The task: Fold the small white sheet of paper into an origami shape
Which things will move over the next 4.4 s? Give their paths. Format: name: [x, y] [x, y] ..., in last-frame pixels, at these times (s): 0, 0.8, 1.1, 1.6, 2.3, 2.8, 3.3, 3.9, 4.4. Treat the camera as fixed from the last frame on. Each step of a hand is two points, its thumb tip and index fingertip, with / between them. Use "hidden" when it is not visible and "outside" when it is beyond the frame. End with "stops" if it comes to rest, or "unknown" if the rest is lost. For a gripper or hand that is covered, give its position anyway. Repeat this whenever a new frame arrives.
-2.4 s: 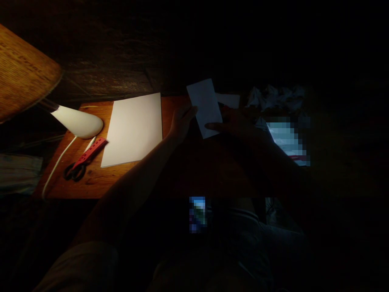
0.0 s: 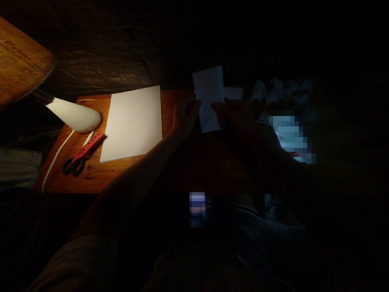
small white folded paper: [209, 98] [201, 91] [199, 90] [198, 92] [213, 109] [215, 113] [217, 115] [217, 118] [217, 118]
left hand: [204, 98]/[195, 111] [194, 92]/[190, 108] [192, 90]/[188, 106] [191, 90]/[187, 105] [207, 103]/[196, 116] [213, 109]/[198, 120] [214, 113]/[202, 121] stops
right hand: [211, 102]/[215, 115] [210, 105]/[219, 116] [209, 105]/[220, 118] [208, 108]/[222, 119] [215, 99]/[217, 111] [211, 103]/[219, 113] [215, 101]/[219, 108] [222, 93]/[227, 105] [226, 87]/[232, 105]

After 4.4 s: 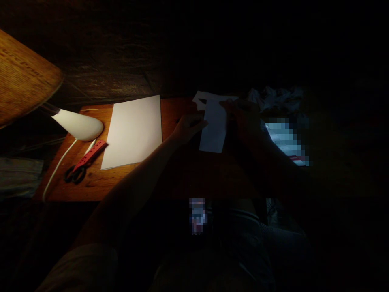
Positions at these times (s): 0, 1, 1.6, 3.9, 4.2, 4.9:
small white folded paper: [214, 125] [212, 132] [212, 132] [214, 131] stops
left hand: [211, 122]/[198, 130] [207, 130]/[213, 123] [205, 132]/[207, 133] [204, 133]/[207, 133] [205, 134]/[207, 132] [206, 137]/[210, 132]
right hand: [222, 96]/[228, 112] [211, 126]/[206, 119] [215, 127]/[212, 124] [222, 133]/[220, 130] unknown

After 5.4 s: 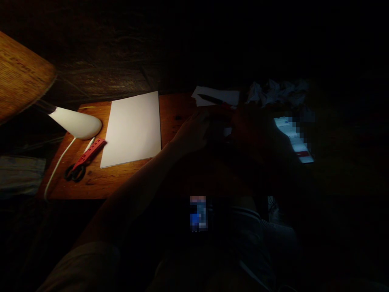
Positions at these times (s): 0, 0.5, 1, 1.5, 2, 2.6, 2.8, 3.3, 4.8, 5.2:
small white folded paper: [218, 127] [214, 127] [211, 128] [210, 127] [205, 125] [203, 124] [206, 126] [209, 125] [212, 125] [213, 125]
left hand: [204, 136]/[210, 128] [203, 132]/[208, 125] [202, 131]/[207, 124] [202, 130]/[206, 125] [197, 124]/[197, 119] [183, 115]/[187, 116] [197, 121]/[202, 121] [200, 126]/[205, 122] stops
right hand: [218, 130]/[231, 123] [218, 126]/[221, 118] [216, 127]/[212, 126] [214, 126]/[211, 124] [211, 127]/[209, 124] [213, 128]/[209, 122] [215, 128]/[210, 122] [215, 127]/[211, 120] [221, 118]/[224, 115] [226, 117]/[228, 117]

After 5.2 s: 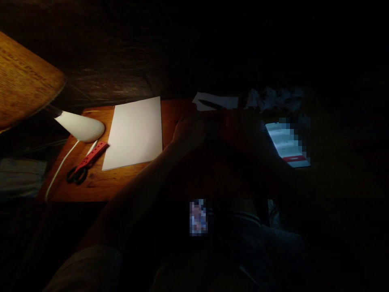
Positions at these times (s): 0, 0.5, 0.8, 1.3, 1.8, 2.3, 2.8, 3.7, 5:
small white folded paper: [213, 129] [213, 129] [213, 129] [209, 130] [208, 130] [206, 130] [207, 129] [208, 132] [210, 136]
left hand: [202, 128]/[203, 125] [201, 128]/[204, 126] [202, 128]/[205, 124] [202, 130]/[206, 126] [203, 128]/[204, 126] [193, 124]/[190, 120] [193, 124]/[191, 118] [202, 125]/[196, 121] [206, 130]/[205, 130]
right hand: [226, 122]/[228, 121] [223, 126]/[226, 123] [222, 125]/[226, 121] [211, 127]/[211, 127] [210, 127]/[210, 126] [228, 123]/[227, 121] [229, 117]/[229, 122] [215, 125]/[213, 123] [209, 128]/[207, 127]

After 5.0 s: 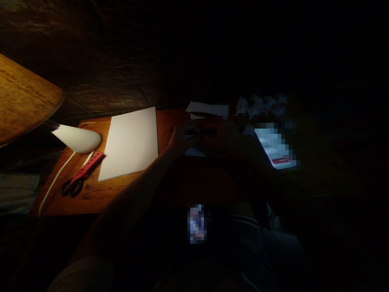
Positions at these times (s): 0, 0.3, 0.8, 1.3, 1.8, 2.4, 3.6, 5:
small white folded paper: [204, 143] [202, 143] [201, 141] [200, 139] [201, 131] [202, 126] [195, 116] [195, 125]
left hand: [199, 137]/[199, 137] [199, 136]/[198, 137] [198, 134]/[196, 135] [193, 130]/[190, 131] [187, 124]/[184, 125] [183, 118]/[179, 123] [187, 119]/[185, 123] [191, 122]/[187, 127]
right hand: [202, 135]/[200, 134] [201, 135]/[201, 134] [206, 133]/[205, 133] [211, 128]/[210, 129] [217, 118]/[219, 122] [224, 114]/[224, 117] [210, 124]/[216, 116] [201, 131]/[203, 122]

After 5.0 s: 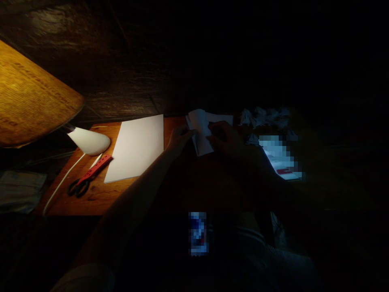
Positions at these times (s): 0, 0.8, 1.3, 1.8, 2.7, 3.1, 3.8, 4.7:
small white folded paper: [201, 133] [207, 126] [205, 132] [205, 132] [201, 141] [204, 133] [208, 140] [206, 140]
left hand: [197, 130]/[192, 134] [193, 127]/[192, 126] [195, 134]/[191, 126] [198, 132]/[195, 128] [195, 132]/[198, 135] [203, 135]/[199, 138] [199, 134]/[200, 131] [204, 132]/[199, 135]
right hand: [207, 138]/[209, 130] [216, 131]/[218, 127] [213, 131]/[213, 133] [215, 126]/[217, 127] [205, 141]/[213, 135] [207, 135]/[216, 136] [214, 130]/[216, 132] [206, 139]/[206, 138]

